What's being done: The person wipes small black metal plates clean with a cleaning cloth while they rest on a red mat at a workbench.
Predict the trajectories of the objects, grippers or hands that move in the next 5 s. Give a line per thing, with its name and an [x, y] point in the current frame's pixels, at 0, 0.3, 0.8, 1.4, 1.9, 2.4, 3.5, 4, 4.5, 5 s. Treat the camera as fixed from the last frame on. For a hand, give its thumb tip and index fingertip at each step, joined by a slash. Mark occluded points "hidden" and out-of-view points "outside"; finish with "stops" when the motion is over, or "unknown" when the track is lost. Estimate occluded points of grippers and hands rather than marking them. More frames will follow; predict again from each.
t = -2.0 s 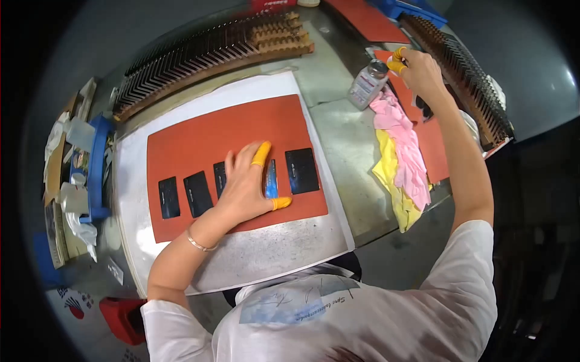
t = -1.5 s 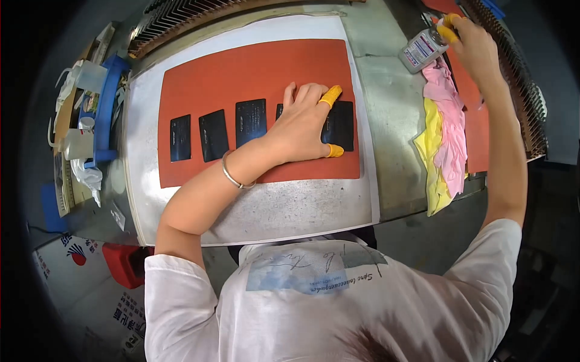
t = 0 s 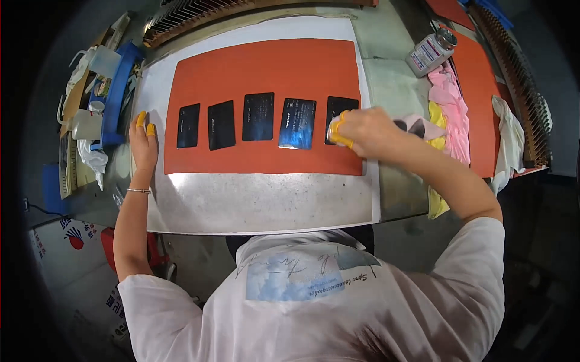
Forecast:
pale pink stained cleaning cloth: [412, 129] [413, 129] [378, 140] [406, 129] [389, 130] [371, 133] [345, 127] [291, 128] [340, 192] [389, 164]
small black metal plate: [188, 126] [188, 126] [188, 126] [188, 126] [188, 126] [188, 126] [188, 126] [188, 126] [203, 124] [194, 129]
left hand: [148, 126]/[143, 112] [146, 125]/[140, 112] [146, 124]/[142, 110] [144, 127]/[140, 114] [137, 128]/[133, 117] [127, 142]/[122, 133] [157, 124]/[151, 111] [169, 124]/[156, 105] [215, 143]/[209, 95] [196, 147]/[186, 109]
right hand: [345, 141]/[343, 136] [348, 136]/[349, 129] [375, 139]/[378, 131] [362, 81]/[366, 79] [321, 102]/[326, 98] [286, 144]/[289, 137] [288, 106]/[289, 100] [247, 100]/[245, 96] [323, 158]/[324, 156] [385, 108]/[385, 106]

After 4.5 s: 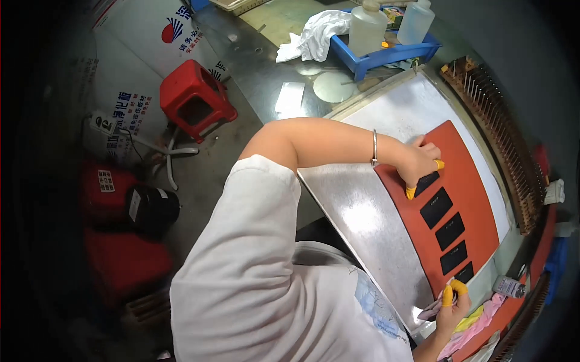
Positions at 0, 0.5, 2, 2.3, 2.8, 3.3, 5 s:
pale pink stained cleaning cloth: [432, 308] [443, 311] [449, 314] [451, 315] [451, 318] [450, 315] [449, 321]
small black metal plate: [424, 182] [412, 170] hidden hidden hidden hidden hidden
left hand: [406, 195]/[437, 167] [393, 175]/[416, 147] [519, 208]/[531, 194] [522, 210]/[532, 198] [522, 215]/[533, 201] [408, 212]/[446, 177] [515, 220]/[530, 198]
right hand: [447, 286]/[447, 285] [474, 288]/[474, 286] [471, 281]/[471, 278] [471, 285]/[471, 282] [471, 287]/[471, 285] [475, 289]/[475, 286] [472, 293]/[473, 290]

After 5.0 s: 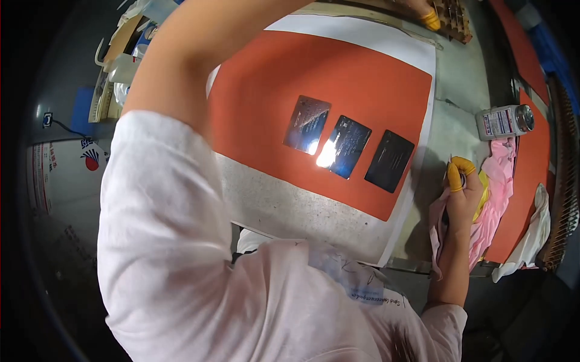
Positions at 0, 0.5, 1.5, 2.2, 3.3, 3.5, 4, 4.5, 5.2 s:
small black metal plate: [343, 147] [343, 147] [343, 147] [342, 148] [330, 110] [330, 111] [327, 109] [331, 114] hidden
left hand: [411, 29]/outside [296, 152]/[304, 96] [425, 8]/outside [321, 161]/[353, 94] [326, 135]/[342, 69] [359, 84]/[365, 69] [374, 78]/[371, 71] [314, 141]/[334, 83] [399, 3]/outside
right hand: [448, 166]/[448, 160] [444, 157]/[444, 152] [445, 164]/[443, 157] [441, 160]/[441, 157] [442, 163]/[440, 162] [441, 162]/[441, 160] [442, 163]/[442, 160] [439, 161]/[439, 159] [435, 167]/[435, 164]

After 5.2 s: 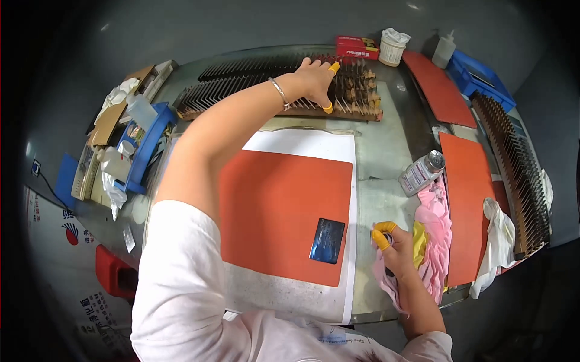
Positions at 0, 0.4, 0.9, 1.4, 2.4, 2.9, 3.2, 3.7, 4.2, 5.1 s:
small black metal plate: [327, 241] [327, 241] [329, 240] [326, 178] hidden hidden hidden hidden hidden hidden
left hand: [324, 107]/[325, 80] [332, 108]/[333, 81] [319, 263]/[330, 206] [323, 199]/[327, 145] [310, 92]/[316, 66] [316, 96]/[315, 74] [313, 88]/[314, 70] [322, 89]/[311, 83] [321, 81]/[311, 79] [267, 159]/[266, 159]

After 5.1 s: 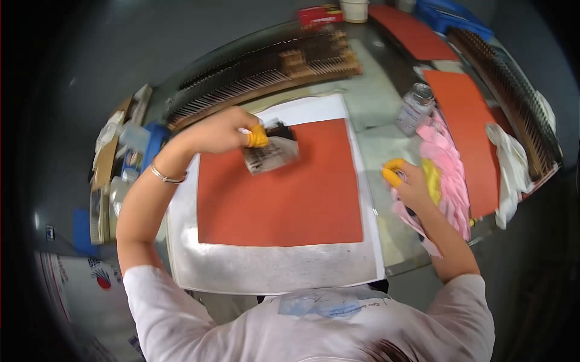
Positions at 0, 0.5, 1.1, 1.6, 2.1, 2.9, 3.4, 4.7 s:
pale pink stained cleaning cloth: [408, 213] [400, 214] [409, 218] [403, 212] [404, 207] [402, 212] [404, 215] [425, 227]
small black metal plate: [279, 145] [323, 205] [322, 202] [326, 208] [321, 192] stops
small black metal plate: [271, 149] [314, 204] [288, 211] [288, 211] [286, 197] [277, 187] stops
small black metal plate: [262, 155] [303, 201] [252, 214] [248, 199] stops
left hand: [253, 140]/[252, 142] [310, 186]/[304, 178] [262, 198]/[255, 197] [328, 230]/[318, 182] [289, 214]/[282, 168] [270, 61]/[263, 60] [269, 55]/[269, 55] [200, 210]/[198, 210]
right hand: [381, 173]/[380, 172] [381, 177]/[379, 173] [384, 171]/[382, 170] [382, 168]/[381, 168] [381, 167]/[380, 165] [385, 171]/[383, 171] [386, 172]/[385, 169] [419, 156]/[419, 153]

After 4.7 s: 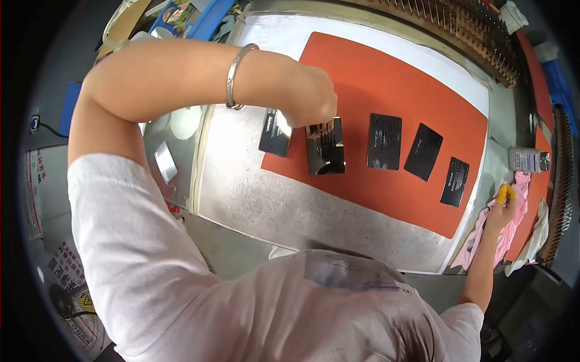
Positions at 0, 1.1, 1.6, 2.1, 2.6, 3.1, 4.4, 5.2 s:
pale pink stained cleaning cloth: [471, 243] [539, 206] [540, 192] [376, 166] [312, 99] [312, 100] [386, 156] [406, 162]
small black metal plate: [276, 132] [285, 117] [281, 125] [291, 129] stops
left hand: [292, 113]/[288, 111] [272, 117]/[269, 78] [284, 133]/[271, 109] [256, 100]/[263, 78] [257, 105]/[269, 86] stops
right hand: [502, 189]/[503, 185] [548, 153]/[551, 149] [549, 146]/[551, 141] [334, 127]/[341, 122] [308, 100]/[311, 95] [307, 101]/[309, 97] [332, 115]/[332, 112] [348, 115]/[348, 109]

